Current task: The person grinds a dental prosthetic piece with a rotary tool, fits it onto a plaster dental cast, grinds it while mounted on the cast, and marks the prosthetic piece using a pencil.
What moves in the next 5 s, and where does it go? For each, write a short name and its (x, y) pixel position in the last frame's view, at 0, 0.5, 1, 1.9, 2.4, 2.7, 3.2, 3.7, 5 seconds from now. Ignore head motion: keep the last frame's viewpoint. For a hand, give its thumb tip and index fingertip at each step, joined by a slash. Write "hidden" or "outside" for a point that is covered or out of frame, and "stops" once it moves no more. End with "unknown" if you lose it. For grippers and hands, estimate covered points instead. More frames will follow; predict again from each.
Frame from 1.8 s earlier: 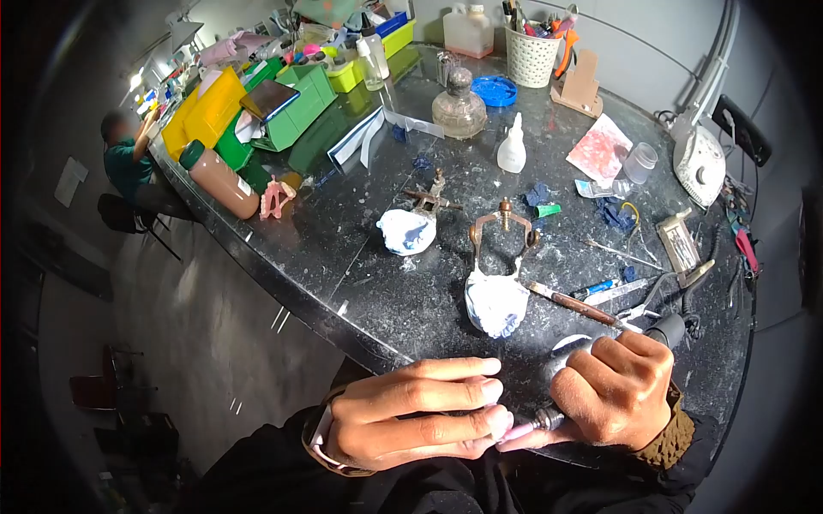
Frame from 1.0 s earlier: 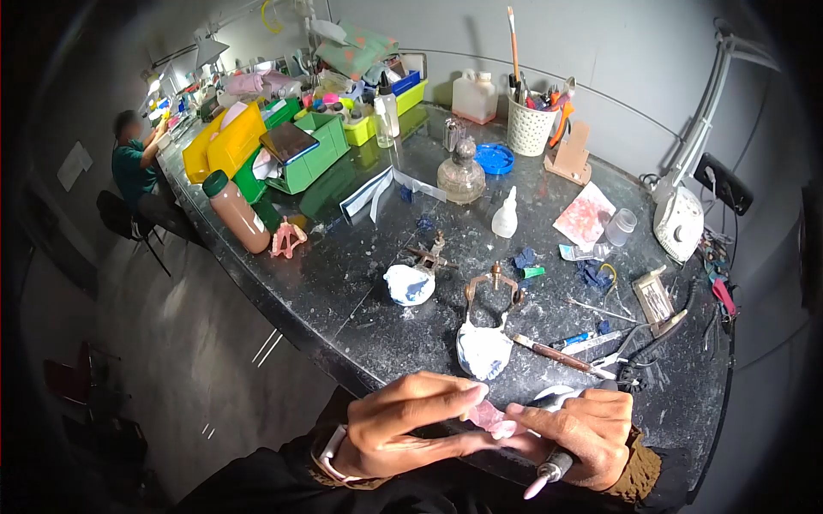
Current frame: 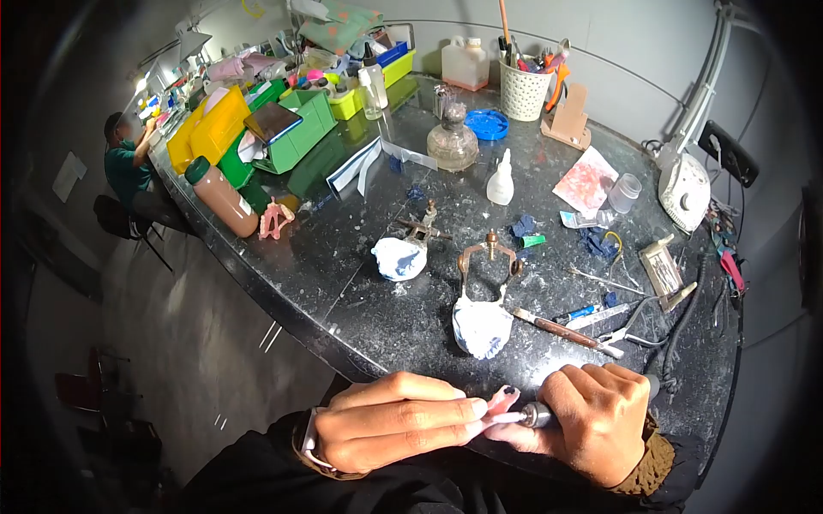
pink partial denture: (499, 402) (502, 405) (499, 404) (499, 416) (479, 434) (475, 423) (479, 468) (489, 442) (485, 448)
rotary grinding handpiece: (539, 415) (543, 412) (532, 420) (545, 418) (573, 449) (582, 455) (547, 422) (541, 427) (542, 432)
left hand: (460, 434)/(473, 417) (465, 428)/(472, 425) (468, 433)/(471, 426) (455, 438)/(466, 438) (470, 452)/(456, 400) (490, 462)/(474, 363) (491, 461)/(492, 445) (490, 439)/(490, 437) (478, 448)/(463, 451)
right hand: (493, 428)/(564, 412) (491, 433)/(575, 412) (485, 435)/(565, 416) (495, 434)/(573, 411) (506, 447)/(526, 409) (518, 440)/(527, 428) (497, 445)/(557, 410) (499, 435)/(567, 412) (508, 434)/(565, 418)

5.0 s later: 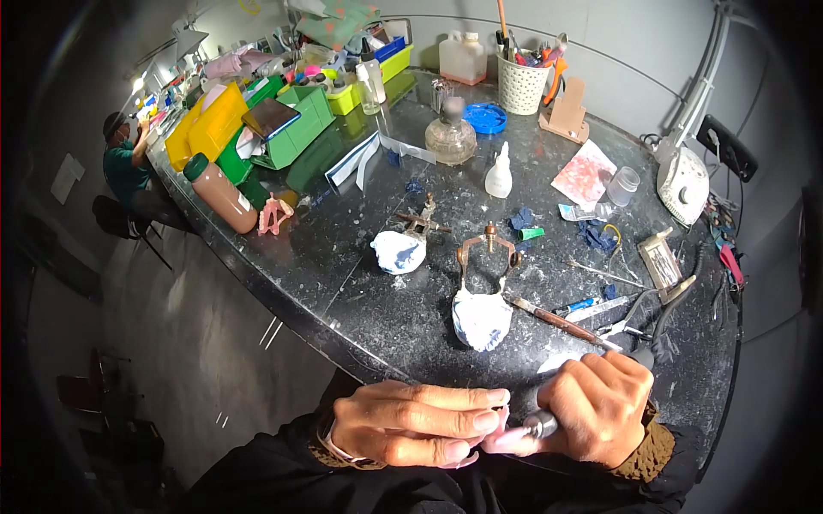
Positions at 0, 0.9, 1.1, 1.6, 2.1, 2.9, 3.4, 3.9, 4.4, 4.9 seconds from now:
pink partial denture: (486, 439) (501, 438) (504, 436) (485, 423) (500, 419) (504, 412) (501, 416) (492, 387) (490, 401) (497, 434)
rotary grinding handpiece: (543, 424) (549, 418) (546, 423) (568, 422) (550, 436) (553, 428) (545, 421) (575, 415) (591, 440) (553, 413)
left hand: (479, 440)/(465, 443) (469, 452)/(456, 459) (467, 452)/(457, 459) (479, 464)/(499, 375) (493, 455)/(516, 379) (491, 449)/(520, 366) (490, 459)/(520, 375) (488, 420)/(493, 351) (493, 442)/(510, 358) (496, 431)/(510, 417)
right hand: (508, 426)/(565, 410) (502, 450)/(574, 409) (500, 444)/(578, 415) (515, 459)/(566, 412) (509, 461)/(551, 417) (509, 445)/(566, 404) (504, 444)/(560, 400) (509, 453)/(538, 388) (508, 435)/(539, 410) (500, 455)/(561, 406)

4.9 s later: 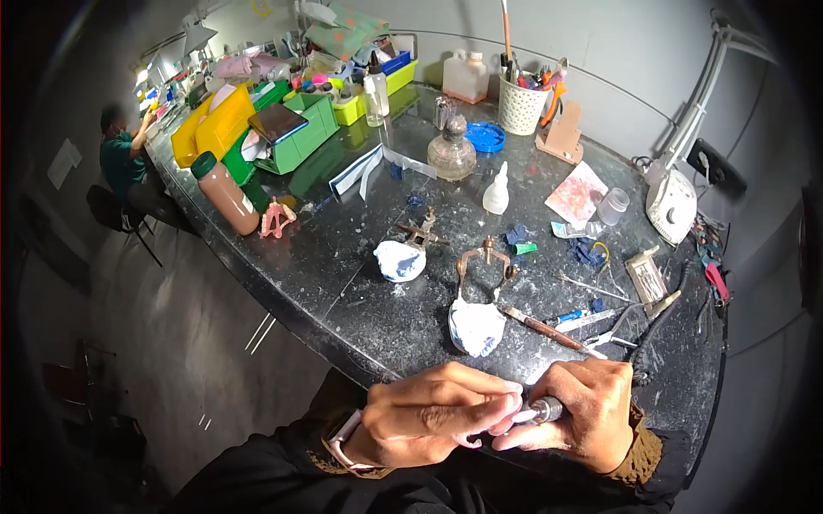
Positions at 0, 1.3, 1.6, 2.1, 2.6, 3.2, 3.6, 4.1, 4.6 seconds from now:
pink partial denture: (499, 424) (504, 399) (503, 413) (500, 411) (488, 409) (508, 414) (500, 410) (496, 404) (497, 411)
left hand: (496, 424)/(513, 404) (497, 418)/(518, 406) (492, 431)/(513, 422) (485, 444)/(502, 430) (496, 423)/(500, 372) (493, 442)/(507, 376) (487, 435)/(493, 370) (483, 428)/(497, 357) (483, 440)/(489, 373)
right hand: (498, 450)/(553, 404) (500, 414)/(573, 406) (497, 424)/(564, 406) (499, 437)/(560, 405) (498, 444)/(564, 402) (509, 447)/(563, 404) (495, 440)/(570, 409) (495, 432)/(573, 408) (500, 436)/(577, 409)

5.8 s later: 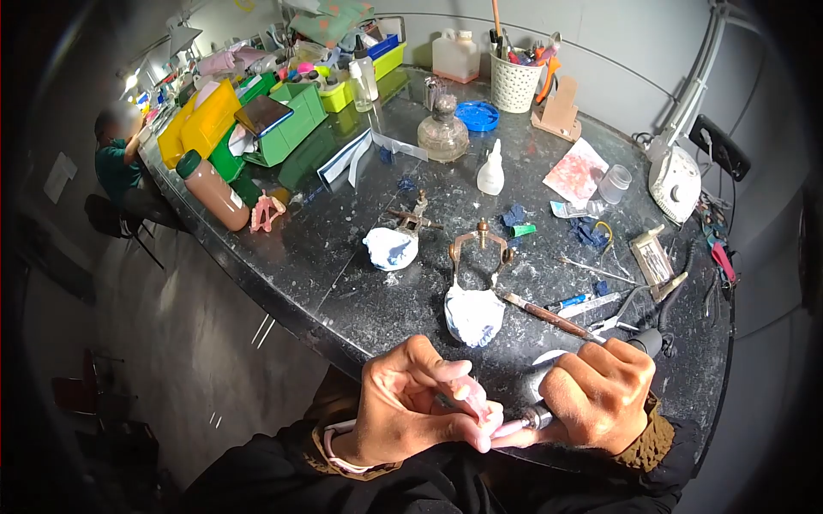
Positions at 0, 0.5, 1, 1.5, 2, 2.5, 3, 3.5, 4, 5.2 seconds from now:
pink partial denture: (473, 401) (471, 399) (484, 383) (484, 393) (478, 403) (476, 395) (501, 357) (547, 314) (567, 308) (580, 309)
rotary grinding handpiece: (538, 416) (526, 426) (541, 433) (530, 437) (526, 435) (512, 413) (540, 386) (570, 353) (586, 345) (601, 343)
white and blue plaster dental cast with metal hinge: (391, 247) (391, 247) (391, 247) (391, 247) (391, 247) (391, 247) (360, 234) (413, 261) (452, 271) (498, 313)
left hand: (473, 441)/(461, 374) (470, 432)/(452, 369) (467, 406)/(476, 376) (440, 397)/(463, 402) (446, 419)/(456, 418) (397, 285)/(350, 237) (351, 240)/(348, 201) (366, 262)/(413, 223) (446, 314)/(441, 212) (437, 226)/(522, 291)
right hand: (502, 421)/(572, 403) (495, 426)/(571, 414) (517, 390)/(523, 369) (506, 404)/(509, 365) (503, 404)/(495, 369) (502, 382)/(495, 356) (530, 352)/(524, 326) (561, 324)/(571, 285) (582, 313)/(589, 278) (600, 306)/(606, 277)

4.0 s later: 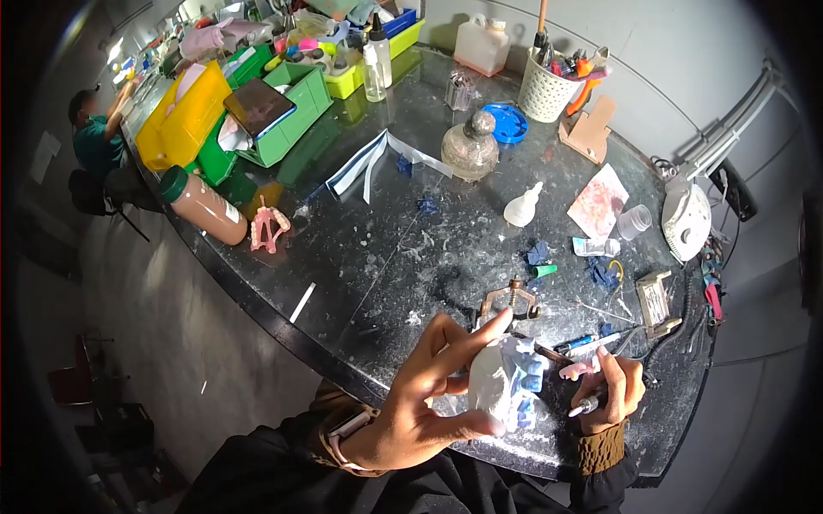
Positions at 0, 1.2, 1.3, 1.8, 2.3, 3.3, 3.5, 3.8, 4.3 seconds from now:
pink partial denture: (580, 369) (591, 373) (592, 372) (592, 371) (609, 391) (553, 447) (551, 451) (539, 452) (525, 463)
rotary grinding handpiece: (590, 403) (603, 405) (603, 405) (603, 404) (618, 423) (576, 487) (575, 491) (575, 495) (606, 472)
white and blue plaster dental cast with metal hinge: (507, 383) (534, 401) (535, 403) (539, 401) (543, 404) (546, 430) (546, 433) (539, 437) (542, 449)
left hand: (507, 440)/(499, 315) (504, 354)/(549, 365) (505, 355)/(555, 369) (513, 353)/(555, 369) (523, 372)/(553, 369) (555, 458)/(568, 409) (557, 471)/(567, 410) (549, 473)/(571, 412) (526, 480)/(555, 406)
right hand: (591, 371)/(605, 349) (607, 369)/(619, 350) (598, 370)/(618, 352) (606, 366)/(617, 351) (617, 379)/(631, 362) (566, 439)/(589, 417) (567, 443)/(589, 421) (564, 449)/(585, 426) (542, 490)/(577, 414)

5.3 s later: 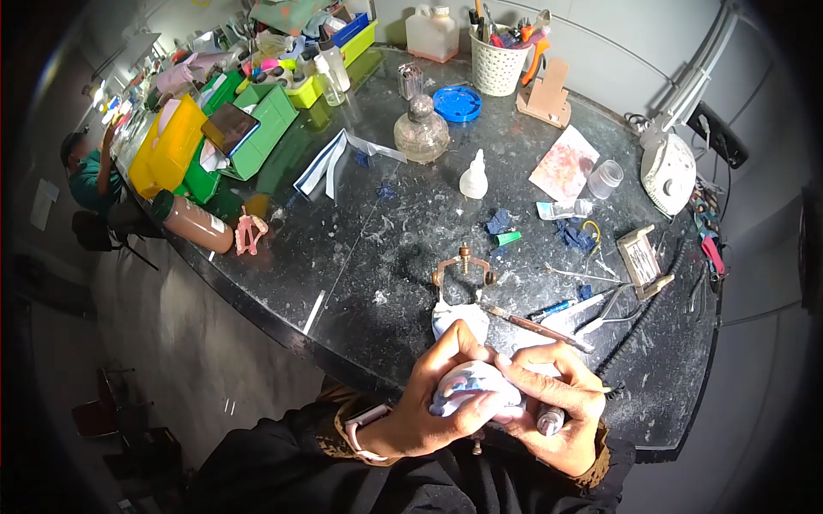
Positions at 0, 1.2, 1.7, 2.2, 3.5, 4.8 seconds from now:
pink partial denture: (468, 398) (455, 432) (457, 428) (462, 398) (447, 429) hidden
rotary grinding handpiece: (550, 418) (548, 444) (552, 441) (550, 418) (546, 449) (559, 406)
white and blue plaster dental cast with metal hinge: (476, 389) (473, 417) (475, 415) (477, 388) (471, 420) (491, 385)
left hand: (496, 400)/(480, 367) (461, 448)/(459, 366) (474, 463)/(457, 359) (491, 400)/(473, 321) (458, 448)/(460, 365) (501, 413)/(483, 376)
right hand: (487, 415)/(502, 361) (474, 467)/(497, 387) (479, 462)/(496, 385) (483, 428)/(505, 363) (473, 462)/(491, 388) (524, 397)/(505, 347)

